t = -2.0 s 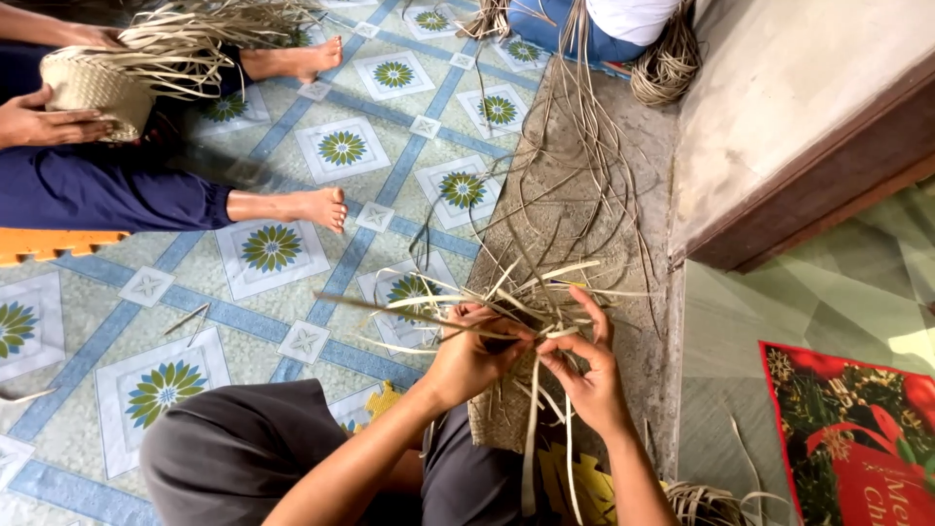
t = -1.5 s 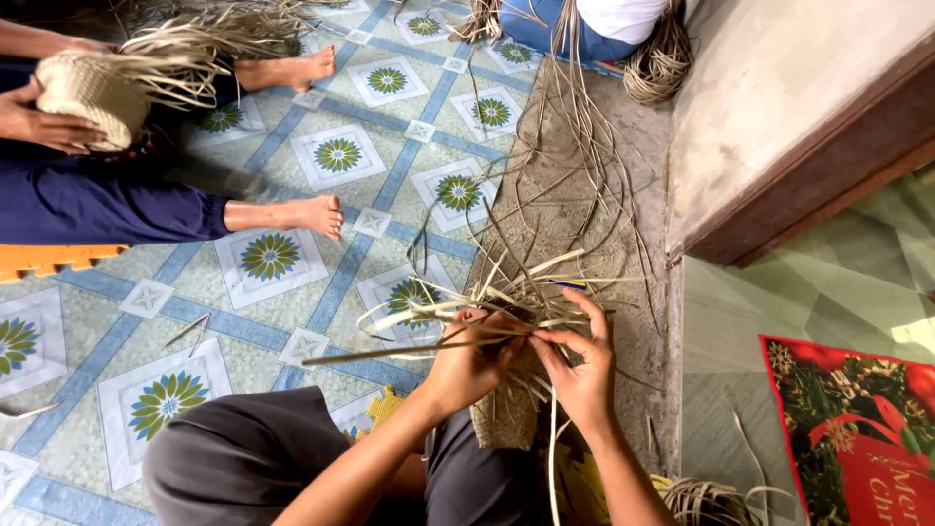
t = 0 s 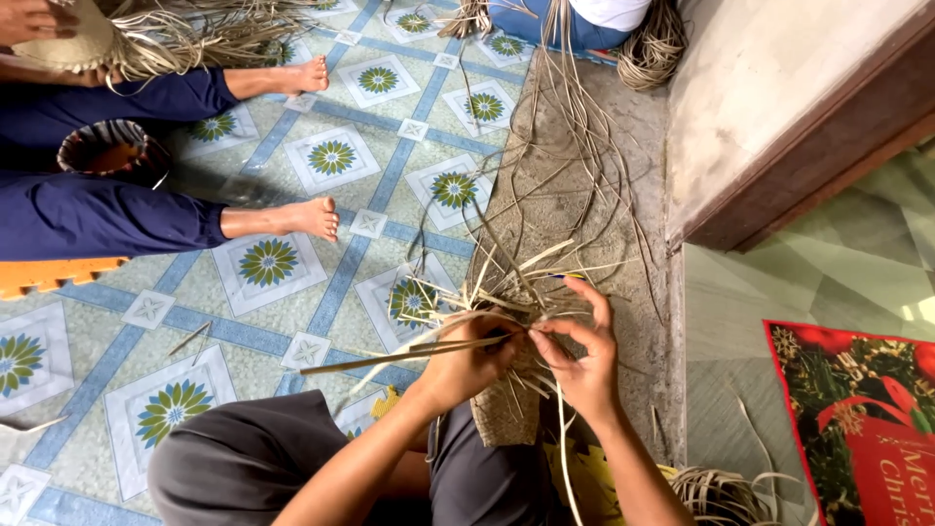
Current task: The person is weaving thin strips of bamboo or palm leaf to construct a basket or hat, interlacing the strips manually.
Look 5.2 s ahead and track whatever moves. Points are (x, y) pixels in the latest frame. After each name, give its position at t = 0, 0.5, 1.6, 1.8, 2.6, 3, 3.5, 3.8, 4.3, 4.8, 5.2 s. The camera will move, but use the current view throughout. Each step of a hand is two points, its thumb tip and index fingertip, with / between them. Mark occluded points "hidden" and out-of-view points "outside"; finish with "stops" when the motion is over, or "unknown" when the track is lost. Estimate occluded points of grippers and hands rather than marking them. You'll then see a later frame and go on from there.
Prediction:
right hand: (531, 330)/(535, 328) (517, 363)/(522, 357) (532, 345)/(531, 340) (529, 351)/(533, 350) (542, 363)/(545, 345) (532, 352)/(533, 352) (521, 332)/(523, 340) (525, 321)/(518, 324) (539, 336)/(561, 320) (535, 350)/(539, 332) (528, 350)/(532, 339)

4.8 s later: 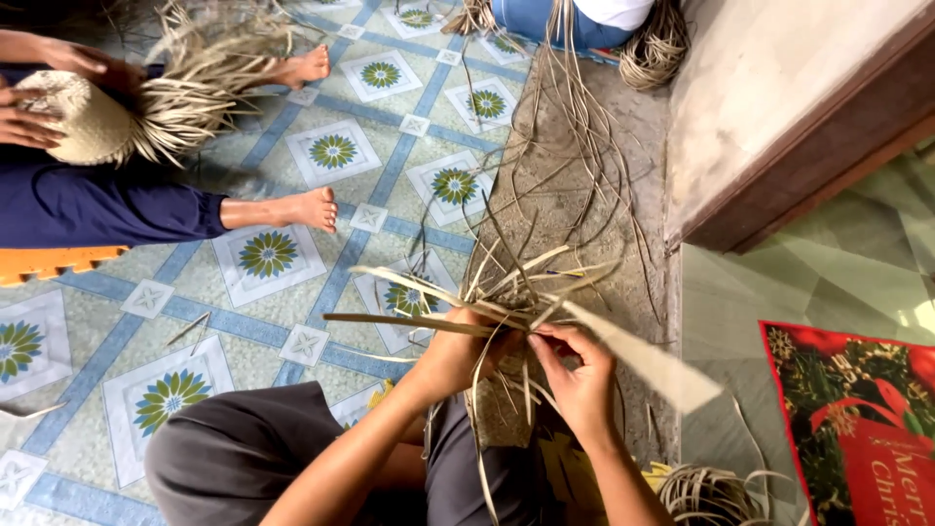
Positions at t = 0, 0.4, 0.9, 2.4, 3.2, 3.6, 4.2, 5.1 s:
right hand: (532, 344)/(536, 326) (525, 343)/(529, 333) (512, 357)/(510, 343) (524, 330)/(528, 327) (518, 369)/(527, 352) (528, 353)/(526, 339) (533, 350)/(544, 326) (514, 362)/(516, 346)

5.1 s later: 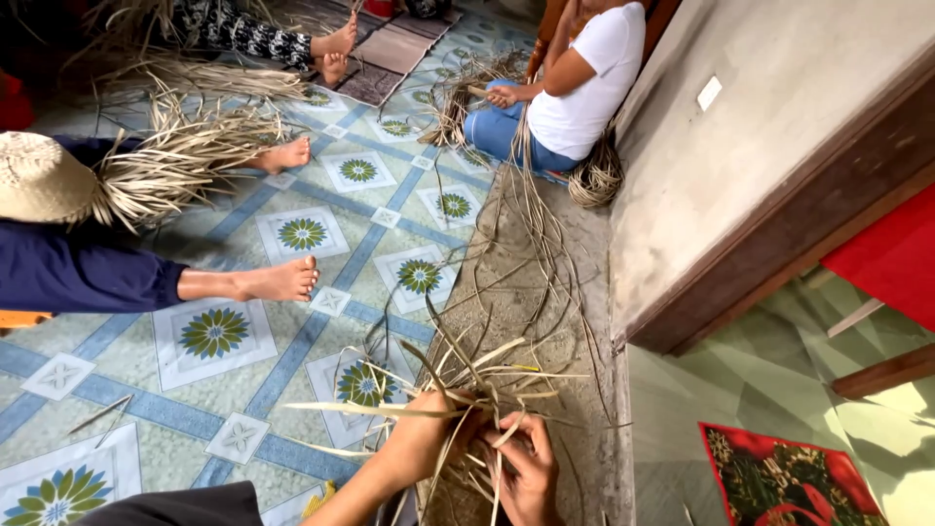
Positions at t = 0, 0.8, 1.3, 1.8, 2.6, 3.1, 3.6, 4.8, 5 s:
partly woven narrow palm-leaf basket with loose strips: (465, 465) (487, 464) (473, 448) (476, 445) (477, 454) (476, 457) (477, 455) (470, 461) (466, 463)
left hand: (481, 423)/(482, 431) (492, 462)/(499, 453) (500, 418)/(497, 413) (487, 403)/(490, 401) (495, 401)/(481, 414) (493, 408)/(486, 410) (480, 407)/(483, 410) stops
right hand: (482, 449)/(486, 432) (554, 407)/(543, 398) (645, 375)/(638, 379) outside/(481, 520) (503, 412)/(522, 402) (486, 435)/(492, 428) (501, 429)/(515, 402) (508, 429)/(505, 413) (504, 434)/(496, 415)

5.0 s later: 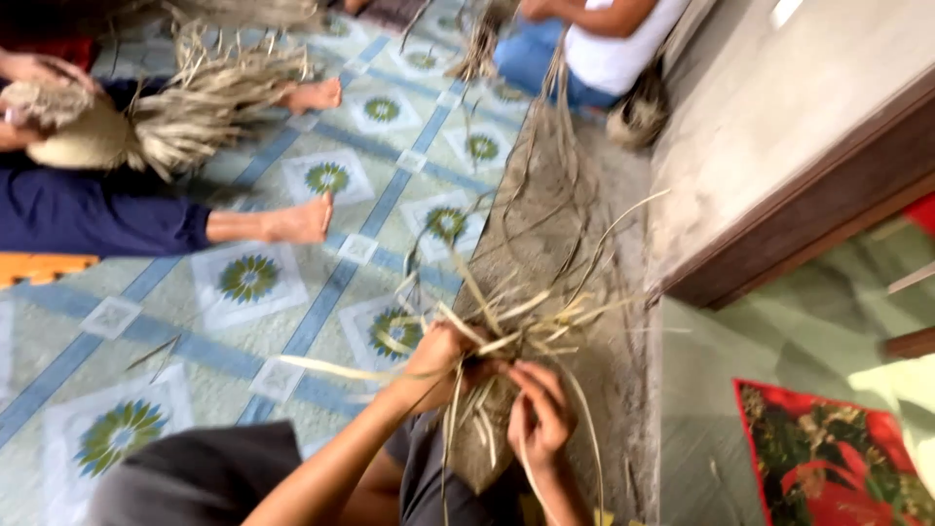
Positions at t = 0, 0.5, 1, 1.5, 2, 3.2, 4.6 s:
partly woven narrow palm-leaf basket with loose strips: (482, 415) (473, 402) (470, 410) (473, 407) (467, 404) (459, 408) (489, 389)
left hand: (501, 365)/(499, 358) (491, 358)/(501, 360) (503, 354)/(498, 356) (503, 372)/(496, 359) (487, 368)/(485, 356) (468, 374)/(448, 371) (490, 359)/(490, 353)
right hand: (521, 388)/(513, 369) (513, 394)/(501, 374) (616, 373)/(634, 369) (523, 370)/(517, 325) (509, 365)/(514, 321) (494, 367)/(502, 321) (518, 342)/(495, 307)

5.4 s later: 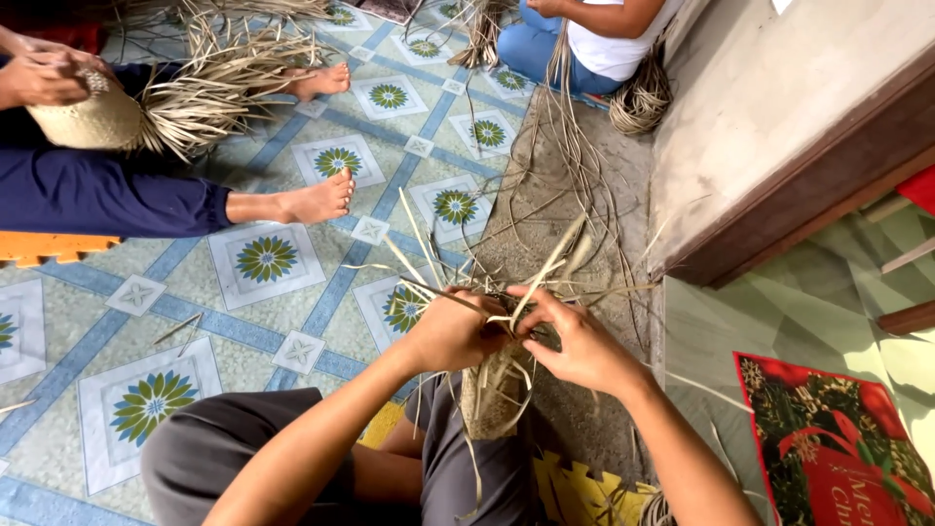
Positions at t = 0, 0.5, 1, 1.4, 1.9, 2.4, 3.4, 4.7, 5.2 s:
partly woven narrow palm-leaf basket with loose strips: (494, 371) (496, 372) (497, 380) (495, 379) (495, 371) (492, 366) (493, 354) (492, 350) (454, 407)
left hand: (505, 341)/(496, 337) (508, 340)/(501, 331) (504, 336)/(502, 335) (503, 340)/(496, 339) (502, 337)/(484, 344) (484, 339)/(494, 332) (500, 342)/(497, 320) (481, 303)/(482, 302) (481, 327)/(483, 319)
right hand: (534, 344)/(511, 289) (535, 328)/(511, 305) (521, 338)/(510, 316) (521, 334)/(508, 314) (518, 321)/(503, 302) (532, 358)/(515, 343) (511, 318)/(516, 284) (515, 329)/(518, 320) (459, 385)/(467, 341)

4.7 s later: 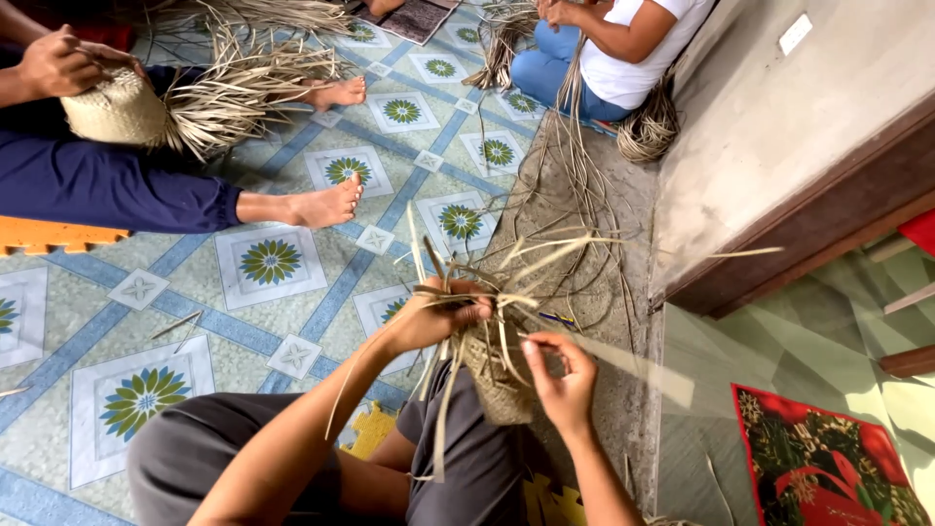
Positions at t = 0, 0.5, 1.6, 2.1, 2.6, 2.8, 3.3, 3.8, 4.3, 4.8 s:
partly woven narrow palm-leaf basket with loose strips: (497, 362) (455, 417) (493, 336) (487, 332) (482, 335) (479, 339) (477, 338) (472, 337) (483, 351) (487, 353)
left hand: (491, 315)/(491, 314) (489, 338)/(491, 331) (423, 375)/(424, 369) (446, 399)/(446, 393) (452, 417)/(452, 417) (449, 420)/(452, 417) (423, 399)/(414, 399) (405, 274)/(411, 267) (481, 306)/(479, 298) (487, 289)/(478, 295)
right hand: (521, 344)/(524, 335) (461, 396)/(470, 353) (465, 381)/(508, 346) (473, 378)/(505, 345) (470, 379)/(499, 344) (470, 382)/(496, 345) (472, 385)/(496, 357) (470, 391)/(481, 377) (483, 413)/(482, 408) (478, 397)/(496, 381)

